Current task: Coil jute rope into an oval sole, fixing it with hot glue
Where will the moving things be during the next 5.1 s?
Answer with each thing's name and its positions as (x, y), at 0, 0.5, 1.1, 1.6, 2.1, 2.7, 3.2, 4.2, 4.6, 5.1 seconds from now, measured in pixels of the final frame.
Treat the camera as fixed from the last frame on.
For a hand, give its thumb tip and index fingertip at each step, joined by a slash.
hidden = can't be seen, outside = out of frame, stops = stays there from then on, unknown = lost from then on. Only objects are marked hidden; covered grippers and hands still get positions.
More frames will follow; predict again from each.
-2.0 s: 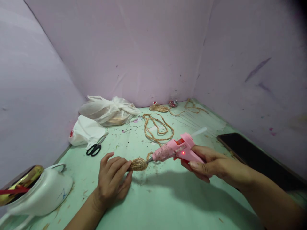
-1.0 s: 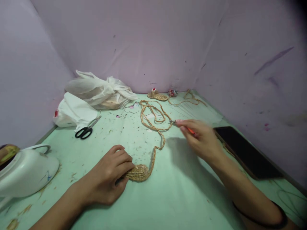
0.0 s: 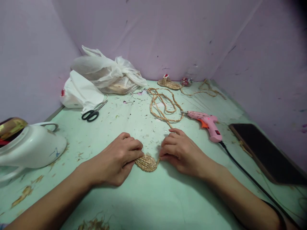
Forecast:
pink hot glue gun: (206, 122) (206, 122) (206, 122) (206, 122) (206, 122) (206, 122) (206, 122) (206, 119) (208, 108) (186, 127)
oval coiled jute sole: (145, 162) (146, 163) (142, 155) (142, 155) (148, 151) (148, 151) (148, 148) (144, 147) (138, 133) (136, 132)
left hand: (133, 160)/(147, 161) (133, 158)/(150, 158) (143, 156)/(133, 160) (143, 156)/(135, 161) (142, 158)/(145, 157) (140, 159)/(139, 170) (148, 161)/(143, 165) (147, 149)/(144, 145) (141, 136)/(139, 133) (138, 136)/(137, 134)
right hand: (162, 154)/(161, 159) (159, 156)/(158, 163) (158, 159)/(156, 165) (154, 156)/(155, 159) (151, 161)/(154, 163) (156, 162)/(155, 166) (157, 161)/(156, 164) (206, 127)/(209, 131) (202, 122)/(193, 120) (184, 135)/(175, 139)

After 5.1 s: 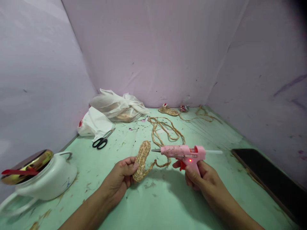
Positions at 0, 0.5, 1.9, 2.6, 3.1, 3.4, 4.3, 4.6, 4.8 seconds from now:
pink hot glue gun: (186, 155) (178, 163) (176, 165) (177, 168) (185, 158) (211, 138) (209, 140) (209, 140) (189, 161)
oval coiled jute sole: (141, 160) (142, 162) (141, 159) (140, 159) (141, 161) (144, 166) (145, 168) (143, 166) (141, 166)
left hand: (143, 165)/(142, 162) (144, 166)/(143, 162) (142, 165)/(142, 161) (141, 165)/(141, 161) (143, 166)/(142, 162) (145, 171)/(144, 167) (146, 172)/(145, 168) (143, 171)/(143, 168) (140, 171)/(142, 168)
right hand: (184, 164)/(178, 168) (177, 172)/(176, 178) (176, 176)/(178, 181) (177, 179)/(178, 183) (186, 167)/(183, 173) (204, 141)/(208, 146) unknown

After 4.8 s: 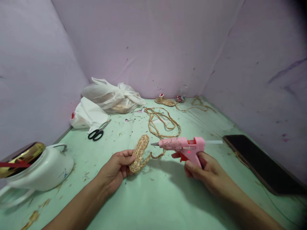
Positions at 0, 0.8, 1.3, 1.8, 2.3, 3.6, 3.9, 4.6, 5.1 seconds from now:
pink hot glue gun: (186, 146) (179, 155) (178, 155) (179, 154) (185, 145) (197, 128) stops
oval coiled jute sole: (139, 154) (140, 153) (140, 154) (140, 153) (139, 154) (139, 157) (140, 158) (142, 160) (151, 170)
left hand: (139, 158)/(141, 156) (138, 158)/(142, 155) (138, 158)/(141, 155) (138, 159)/(141, 156) (138, 159)/(140, 155) (139, 162)/(140, 159) (140, 163)/(141, 160) (142, 165)/(141, 162) (143, 173)/(144, 168)
right hand: (183, 162)/(177, 160) (177, 166)/(173, 169) (175, 167)/(177, 174) (177, 166)/(182, 174) (182, 156)/(182, 159) (159, 155)/(153, 155) (159, 152)/(156, 161) (160, 167)/(160, 172) (163, 175)/(161, 181)

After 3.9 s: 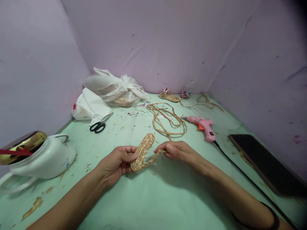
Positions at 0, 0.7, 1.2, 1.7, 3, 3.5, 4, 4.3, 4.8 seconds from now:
oval coiled jute sole: (142, 152) (144, 154) (152, 164) (154, 164) (154, 162) stops
left hand: (142, 157)/(143, 154) (144, 159)/(143, 157) (144, 167)/(146, 163) (143, 172)/(146, 174) (149, 175)/(144, 182) (150, 171)/(146, 176) (151, 171)/(145, 176) (150, 172)/(145, 177) (152, 169)/(146, 176)
right hand: (163, 148)/(158, 156) (163, 162)/(162, 167) (165, 170)/(163, 176) (160, 169)/(165, 177) (160, 162)/(162, 167) (160, 164)/(165, 173) (165, 163)/(166, 167) (169, 163)/(166, 168) (166, 164)/(169, 168)

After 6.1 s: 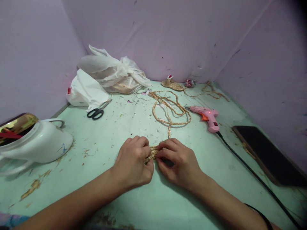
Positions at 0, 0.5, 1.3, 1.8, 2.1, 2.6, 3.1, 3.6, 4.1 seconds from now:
oval coiled jute sole: (152, 153) (152, 153) (151, 153) (147, 154) (147, 154) (154, 151) (154, 151) (154, 152) (157, 150)
left hand: (149, 158)/(148, 162) (148, 157)/(148, 162) (145, 159)/(148, 162) (139, 153)/(143, 150) (144, 158)/(149, 156) (150, 155)/(151, 159) (151, 154)/(151, 157) (151, 154)/(151, 160) (147, 154)/(154, 150)
right hand: (161, 157)/(157, 161) (160, 158)/(156, 159) (157, 157)/(153, 157) (157, 157)/(152, 157) (156, 157)/(152, 156) (159, 156)/(157, 159) (160, 157)/(157, 160) (159, 156)/(156, 159) (183, 142)/(168, 134)

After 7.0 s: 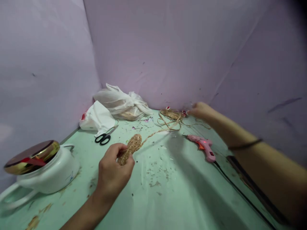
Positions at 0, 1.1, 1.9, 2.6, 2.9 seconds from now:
pink hot glue gun: (203, 144) (203, 144) (203, 144) (203, 142) (214, 136)
oval coiled jute sole: (130, 148) (147, 156) (148, 155) stops
braided jute rope: (170, 119) (179, 127) (180, 125) (177, 124) (177, 124)
left hand: (129, 154)/(127, 150) (145, 164)/(143, 161) (146, 161)/(142, 162) (147, 164)/(144, 167) (147, 164)/(143, 167)
right hand: (181, 94)/(177, 96) (160, 167)/(156, 170) (157, 174)/(147, 170) (204, 151)/(207, 152) (206, 148)/(205, 148)

